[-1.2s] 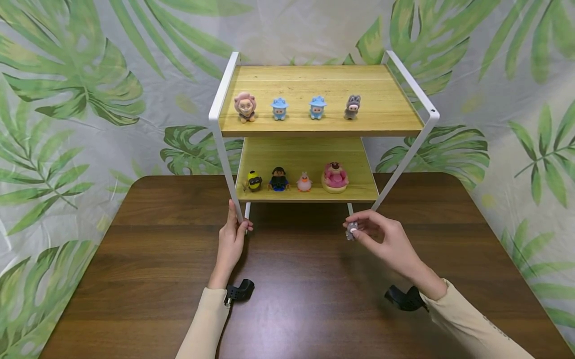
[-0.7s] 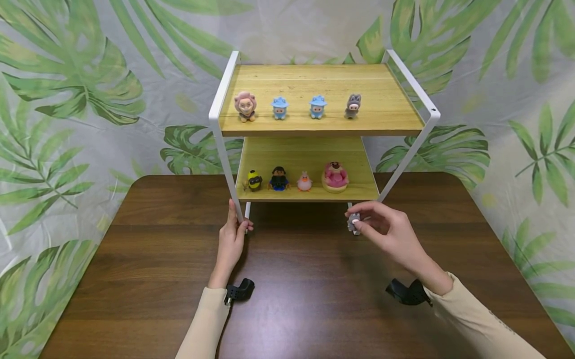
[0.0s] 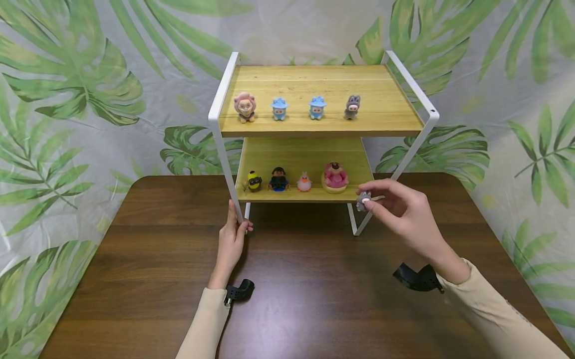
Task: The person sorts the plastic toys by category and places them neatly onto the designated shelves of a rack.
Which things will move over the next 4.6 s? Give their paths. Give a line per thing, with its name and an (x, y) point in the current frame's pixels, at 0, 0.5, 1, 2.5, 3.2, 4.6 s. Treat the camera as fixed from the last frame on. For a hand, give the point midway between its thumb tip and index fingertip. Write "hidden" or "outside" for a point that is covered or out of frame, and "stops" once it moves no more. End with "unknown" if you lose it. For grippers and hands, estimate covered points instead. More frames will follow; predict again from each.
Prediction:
small gray bunny figurine: (363, 201) (375, 182) (382, 166) (400, 111) (395, 100) (389, 107)
right hand: (365, 198) (379, 179) (388, 162) (406, 107) (399, 97) (394, 102)

